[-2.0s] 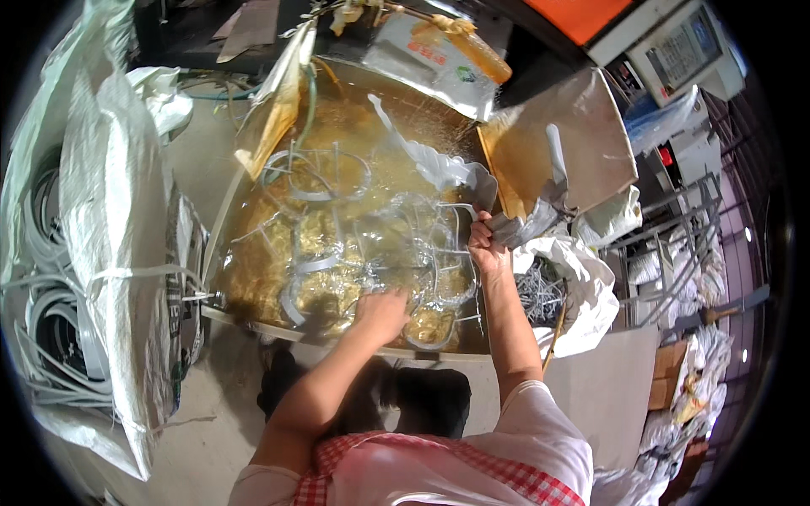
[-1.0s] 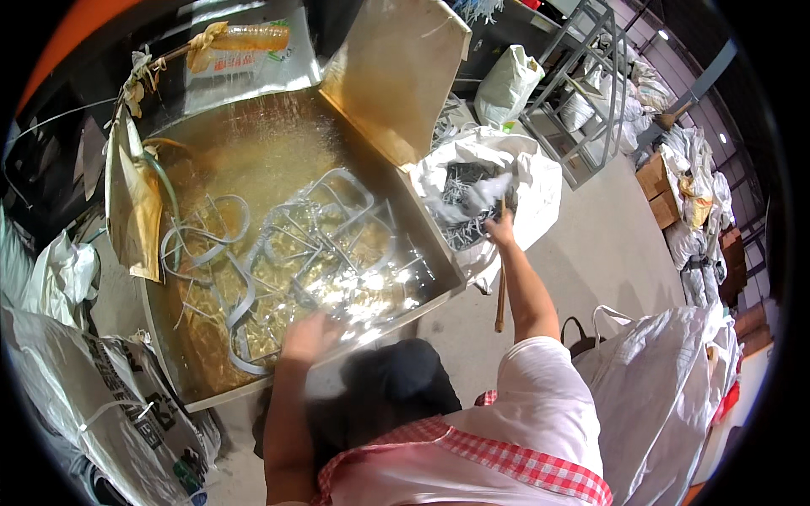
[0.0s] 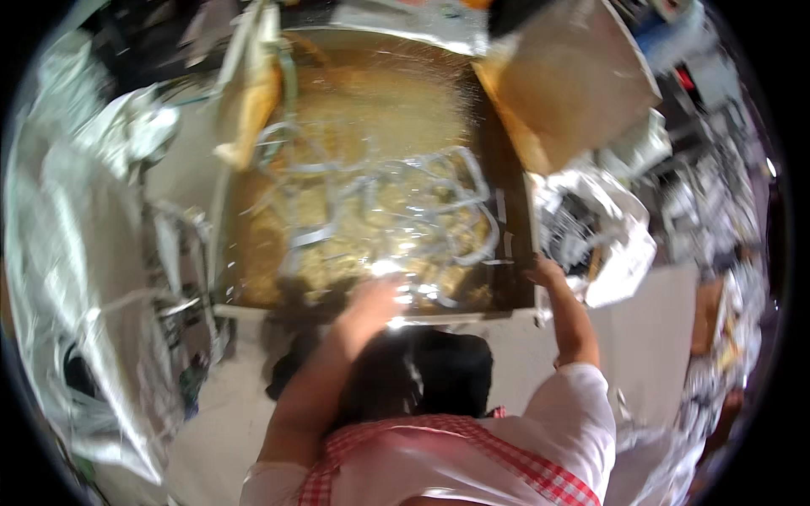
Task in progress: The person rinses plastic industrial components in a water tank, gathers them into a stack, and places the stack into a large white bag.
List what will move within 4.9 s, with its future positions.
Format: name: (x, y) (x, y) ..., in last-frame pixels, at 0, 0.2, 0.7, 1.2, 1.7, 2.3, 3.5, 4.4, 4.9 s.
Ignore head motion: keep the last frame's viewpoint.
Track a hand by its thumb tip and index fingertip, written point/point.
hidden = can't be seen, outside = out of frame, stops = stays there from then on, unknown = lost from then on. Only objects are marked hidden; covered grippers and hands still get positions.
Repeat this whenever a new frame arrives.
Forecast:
stack of curved grey plastic handles: hidden hidden hidden hidden hidden hidden (288, 207) (293, 204) (272, 221)
left hand: (405, 304)/(405, 276) (398, 310)/(398, 277) (410, 311)/(410, 280) (412, 312)/(415, 286) (394, 265)/(386, 243) (387, 263)/(380, 243) (296, 233)/(288, 218) (299, 237)/(289, 221) (290, 253)/(276, 233)
right hand: (527, 276)/(538, 256) (533, 294)/(545, 271) (588, 299)/(589, 299) (472, 257)/(472, 249) (335, 264)/(319, 243) (307, 293)/(291, 270) (418, 153)/(417, 150) (333, 197)/(328, 186) (363, 263)/(362, 253)

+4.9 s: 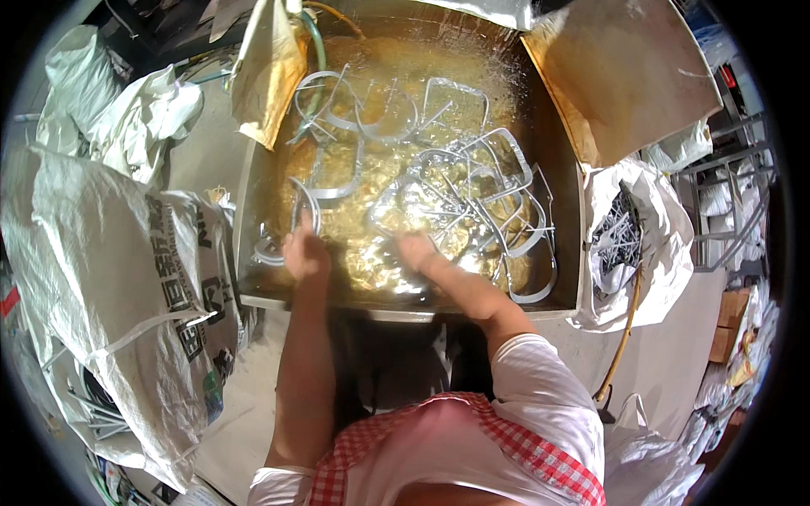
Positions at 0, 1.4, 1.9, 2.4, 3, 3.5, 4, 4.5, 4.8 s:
stack of curved grey plastic handles: (305, 205) (366, 158) (380, 188) (383, 193) (407, 200) (438, 221) (410, 212) (409, 254) (362, 209)
curved grey plastic handle: hidden hidden hidden hidden (528, 196) (528, 196) (501, 207) (476, 146) (557, 156)
left hand: (324, 239)/(309, 218) (360, 199)/(357, 195) (412, 233)/(402, 210) (411, 231)/(410, 226) (416, 243)/(412, 237) (450, 278)/(436, 236) (417, 275)/(415, 257) (440, 309)/(440, 289) (412, 248)/(407, 239)
right hand: (401, 249)/(400, 238) (524, 267)/(546, 254) (518, 271)/(545, 263) (516, 262)/(514, 258) (460, 236)/(454, 235) (469, 214)/(453, 215) (480, 224)/(477, 224) (474, 158)/(473, 161) (556, 182)/(552, 169)

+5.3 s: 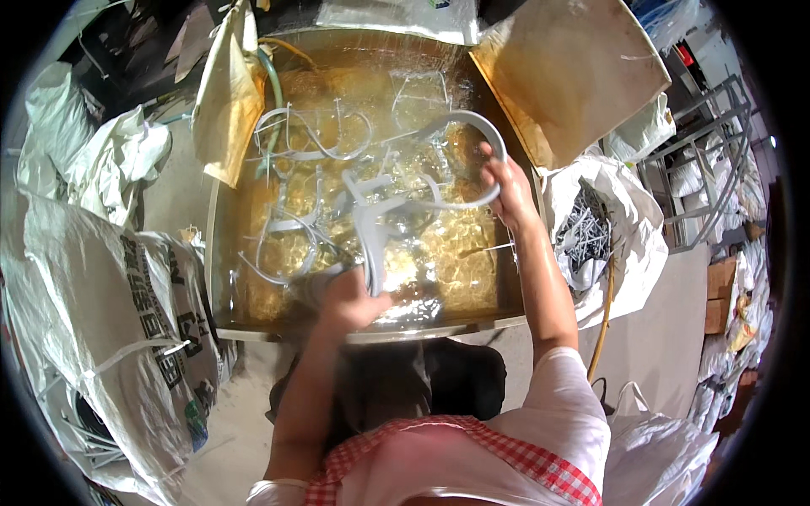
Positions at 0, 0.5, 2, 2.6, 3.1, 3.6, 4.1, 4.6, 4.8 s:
stack of curved grey plastic handles: (370, 230) (361, 236) (304, 217) (296, 211) (316, 196) (294, 240) (317, 249) (306, 255) (323, 250)
curved grey plastic handle: (481, 139) (420, 130) (408, 228) (501, 153) (455, 163) (507, 162) (359, 244) (357, 235) (415, 178)
left hand: (380, 292)/(373, 284) (363, 303)/(358, 286) (288, 316)/(297, 287) (296, 307)/(302, 287) (364, 261)/(352, 234) (339, 256)/(339, 246) (316, 245)/(353, 226) (325, 241)/(341, 221) (345, 246)/(348, 222)
right hand: (494, 160)/(483, 151) (442, 145)/(448, 141) (456, 203)/(409, 200) (501, 188)/(494, 177) (442, 233)/(434, 206) (483, 176)/(476, 181) (415, 296)/(416, 281) (424, 260)/(402, 244) (451, 223)/(449, 201)

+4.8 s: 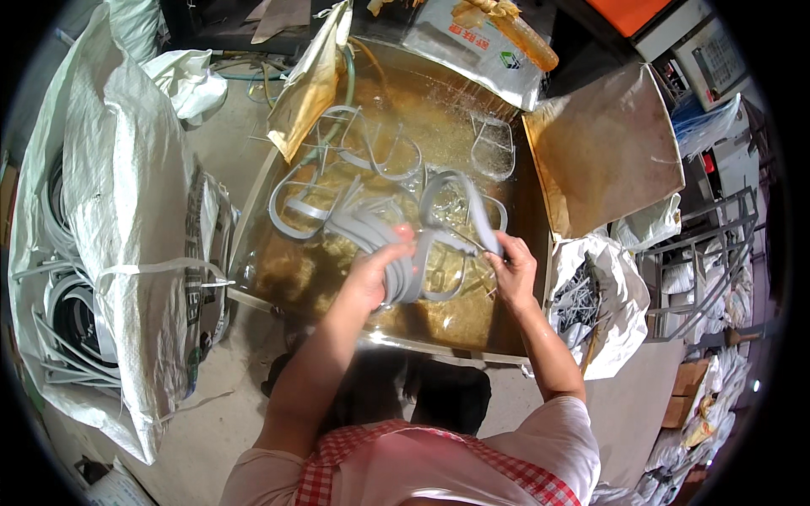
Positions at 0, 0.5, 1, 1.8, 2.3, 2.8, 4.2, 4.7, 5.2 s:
stack of curved grey plastic handles: (377, 243) (395, 252) (425, 292) (381, 176) (381, 178) (384, 173) (369, 195) (386, 200) (364, 199)
curved grey plastic handle: (466, 209) (414, 259) hidden hidden hidden hidden hidden hidden hidden
left hand: (403, 245)/(403, 227) (409, 264)/(425, 245) (431, 308)/(448, 299) (375, 248)/(366, 229) (374, 248)/(388, 246) (383, 233)/(389, 224) (385, 261)/(389, 254) (417, 268)/(418, 258) (395, 254)/(405, 253)
right hand: (487, 254)/(492, 235) (440, 309)/(429, 294) (425, 253)/(416, 229) (516, 229)/(442, 209) (437, 253)/(407, 227) (440, 248)/(411, 213) (496, 233)/(488, 233) (546, 236)/(541, 238) (487, 279)/(477, 280)

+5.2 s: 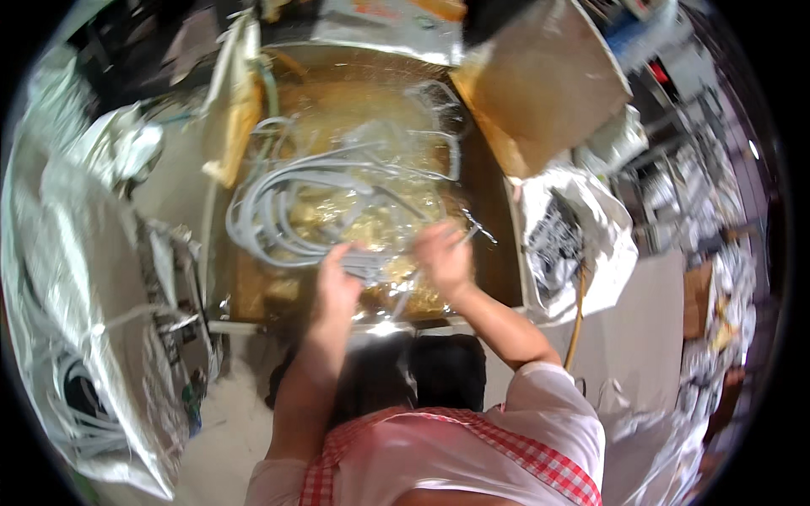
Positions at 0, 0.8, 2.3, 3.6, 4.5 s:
stack of curved grey plastic handles: (297, 202) (351, 189) (365, 209) (312, 386) hidden
large white woven bag: (101, 310) (101, 310) (101, 310) (101, 310) (126, 361)
left hand: (343, 245)/(353, 242) (343, 266)/(358, 252) (360, 273)/(362, 258) (256, 428)/(130, 414) (87, 454)/(81, 441)
right hand: (431, 244)/(423, 247) (404, 219)/(387, 221) (423, 193)/(413, 171) (385, 333)/(390, 254) unknown

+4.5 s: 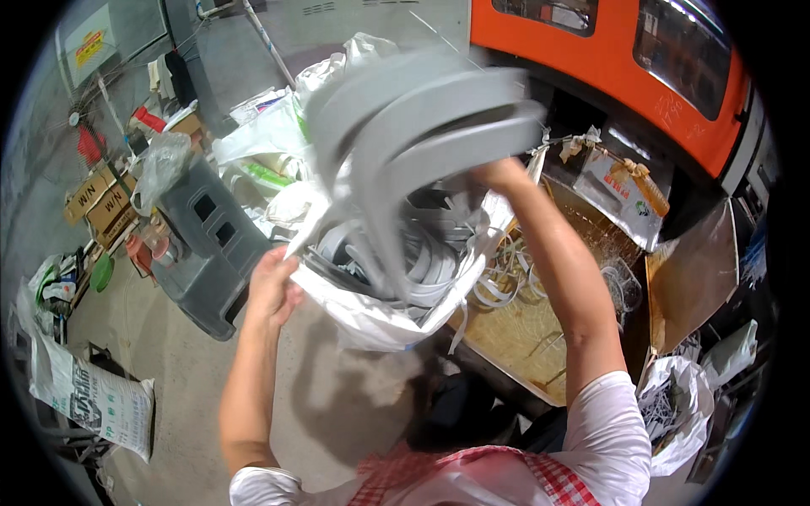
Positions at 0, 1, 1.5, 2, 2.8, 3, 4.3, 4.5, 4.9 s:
stack of curved grey plastic handles: (411, 139) (393, 236) stops
large white woven bag: (392, 266) (401, 229) stops
small bunch of curved grey plastic handles: hidden (505, 276) (505, 276) (489, 275) (500, 292) (534, 280) (546, 278) (543, 285) (527, 266)
curved grey plastic handle: hidden (553, 276) (553, 276) (544, 266) (599, 283) (590, 304) (578, 287) (592, 269) (560, 287)
left hand: (300, 258)/(298, 249) (525, 356)/(532, 346) (497, 318)/(497, 294) (479, 310)/(491, 293) (507, 318)/(501, 319) (539, 304)/(536, 307) (536, 309)/(525, 307) (529, 316)/(520, 308) (536, 280)/(528, 273)
right hand: (449, 170)/(439, 143) (558, 349)/(562, 342) (551, 340)/(551, 333) (540, 291)/(547, 300) (586, 307)/(583, 309) (567, 321)/(565, 326) (545, 308)/(543, 307) (552, 312)/(551, 311) (540, 320)/(537, 316)

